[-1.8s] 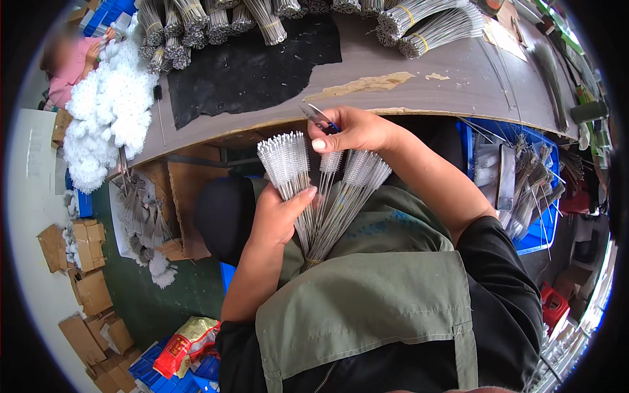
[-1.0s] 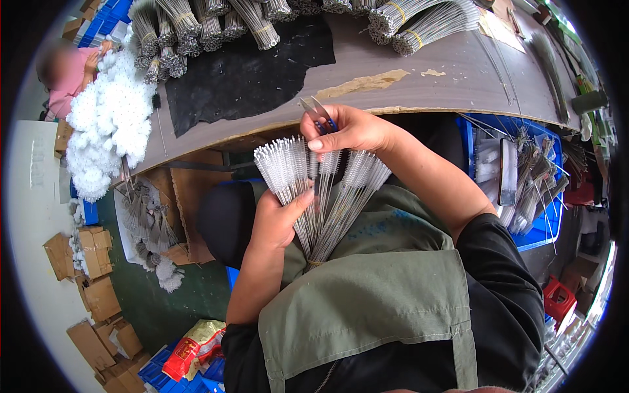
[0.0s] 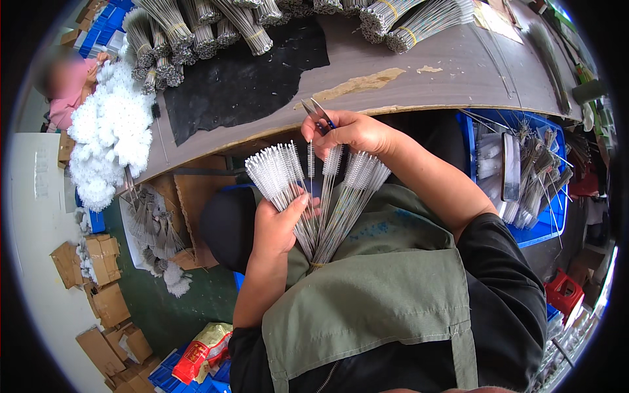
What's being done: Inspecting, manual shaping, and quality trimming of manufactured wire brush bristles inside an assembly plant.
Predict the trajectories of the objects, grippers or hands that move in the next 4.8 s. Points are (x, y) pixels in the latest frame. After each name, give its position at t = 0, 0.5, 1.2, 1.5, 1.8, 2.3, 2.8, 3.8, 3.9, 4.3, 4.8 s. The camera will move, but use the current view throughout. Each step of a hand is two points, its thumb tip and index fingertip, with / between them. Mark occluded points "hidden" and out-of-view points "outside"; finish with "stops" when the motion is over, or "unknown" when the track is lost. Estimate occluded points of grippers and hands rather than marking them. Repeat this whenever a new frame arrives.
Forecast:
bundle of white-bristled wire brushes: (316, 199) (317, 199) (316, 200) (314, 199) (313, 201) (315, 201) (316, 198) (339, 198) (342, 198) (355, 201) (356, 200)
blue-handled thread snips: (319, 117) (317, 115) (326, 112) (330, 111) (340, 110) (339, 119) (339, 110) (344, 124) (356, 138) (370, 163) (371, 167)
left hand: (303, 196)/(300, 190) (307, 195)/(305, 190) (308, 197)/(303, 188) (306, 197)/(302, 190) (304, 197)/(301, 190) (303, 198)/(299, 189) (318, 193)/(310, 182) (339, 204)/(334, 200) (341, 204)/(336, 201) (348, 211)/(344, 194) (347, 210)/(345, 195)
right hand: (319, 147)/(310, 141) (310, 122)/(313, 142) (312, 151)/(309, 143) (316, 150)/(311, 141) (319, 147)/(313, 141) (325, 146)/(303, 142) (323, 147)/(321, 138) (348, 124)/(354, 109) (358, 138)/(364, 120) (374, 167)/(395, 144) (375, 167)/(393, 150)

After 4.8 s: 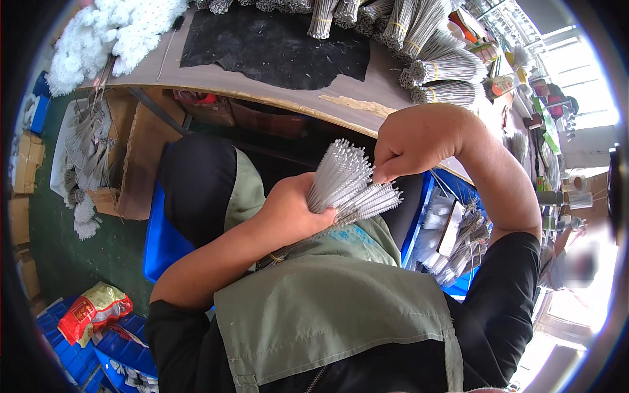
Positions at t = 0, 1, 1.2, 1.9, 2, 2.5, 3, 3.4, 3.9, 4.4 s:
bundle of white-bristled wire brushes: (339, 201) (314, 188) (308, 189) (305, 190) (306, 190) (303, 190) stops
blue-handled thread snips: (374, 177) (364, 117) (361, 119) (354, 116) (354, 120) (351, 117) (354, 121) (351, 119) (388, 104) (342, 179)
left hand: (328, 206)/(330, 193) (310, 193)/(305, 183) (304, 192)/(301, 178) (297, 183)/(296, 179) (298, 185)/(298, 179) (295, 183)/(294, 175) (299, 186)/(296, 177) (302, 186)/(299, 181) stops
right hand: (382, 177)/(395, 171) (342, 152)/(340, 142) (331, 150)/(341, 142) (332, 145)/(335, 143) (334, 148)/(338, 145) (328, 152)/(333, 142) (334, 150)/(327, 132) (339, 131)/(324, 136) (383, 108)/(360, 119) (353, 175)/(341, 203)

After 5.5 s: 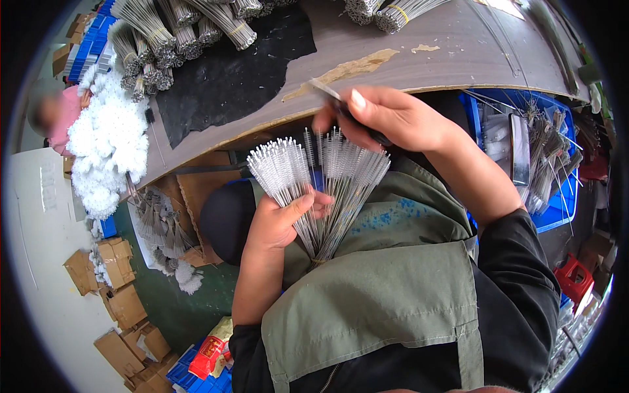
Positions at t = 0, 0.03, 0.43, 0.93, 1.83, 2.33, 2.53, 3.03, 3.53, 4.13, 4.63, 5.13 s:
blue-handled thread snips: (339, 102) (332, 89) (290, 107) (287, 102) (306, 119) (302, 118) (306, 117) (307, 120) (311, 120) (328, 117) (266, 110) (295, 108)
left hand: (308, 196)/(311, 190) (308, 196)/(311, 190) (308, 197)/(308, 188) (311, 200)/(310, 189) (300, 198)/(300, 186) (299, 196)/(298, 189) (298, 195)/(297, 187) (300, 197)/(302, 189) (298, 194)/(297, 185) (304, 198)/(303, 191) (311, 197)/(310, 192) (305, 194)/(302, 182)
right hand: (341, 105)/(326, 137) (338, 95)/(318, 121) (280, 140)/(299, 129) (284, 136)/(295, 138) (298, 156)/(292, 144) (300, 153)/(298, 141) (306, 154)/(300, 139) (297, 155)/(299, 143) (301, 154)/(304, 145) (321, 150)/(316, 143) (264, 132)/(280, 132) (293, 149)/(297, 134)

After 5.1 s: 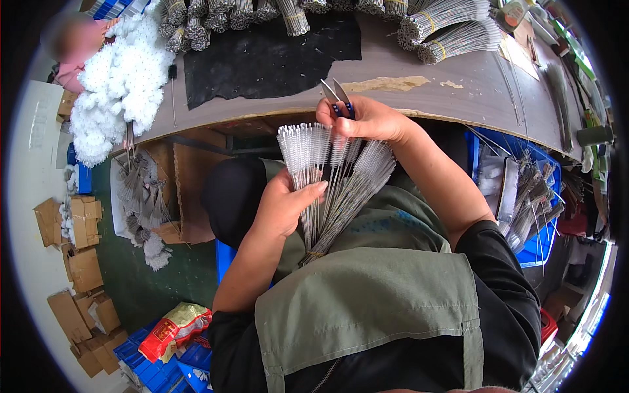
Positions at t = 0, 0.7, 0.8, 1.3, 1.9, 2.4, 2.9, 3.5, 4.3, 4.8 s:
blue-handled thread snips: (339, 101) (344, 106) (341, 101) (348, 106) (347, 107) (349, 73) (341, 181) (335, 180) (328, 105) (341, 109)
left hand: (319, 184)/(318, 173) (318, 183)/(316, 178) (318, 184)/(315, 178) (316, 184)/(316, 177) (314, 186)/(315, 176) (314, 190)/(313, 181) (312, 189)/(313, 177) (312, 191)/(312, 180) (314, 189)/(308, 181) (318, 187)/(317, 175)
right hand: (328, 137)/(330, 126) (329, 144)/(327, 128) (328, 142)/(329, 129) (331, 139)/(328, 131) (331, 142)/(331, 133) (361, 89)/(345, 97) (350, 193)/(356, 204) (345, 190)/(346, 199) (320, 143)/(318, 133) (327, 136)/(333, 133)

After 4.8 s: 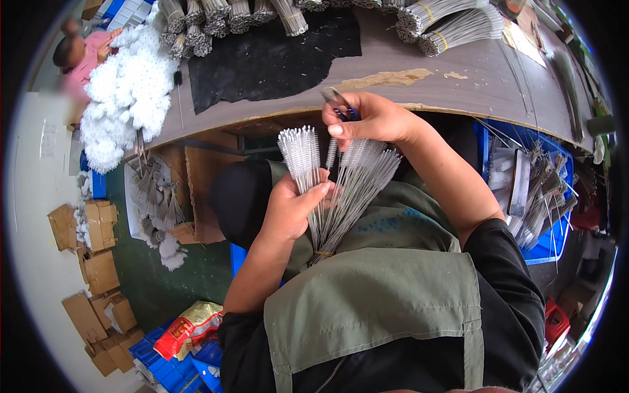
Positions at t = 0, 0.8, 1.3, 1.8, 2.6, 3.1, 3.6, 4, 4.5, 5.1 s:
blue-handled thread snips: (341, 106) (334, 106) (337, 111) (318, 105) (320, 106) (326, 109) stops
left hand: (323, 184)/(322, 173) (319, 180)/(318, 173) (320, 177)/(320, 172) (319, 178)/(324, 174) (317, 183)/(315, 168) (313, 181)/(309, 166) stops
right hand: (328, 133)/(335, 130) (326, 141)/(325, 128) (322, 138)/(325, 130) (310, 140)/(309, 131) (315, 143)/(313, 132) (317, 146)/(314, 135) (317, 149)/(319, 137) stops

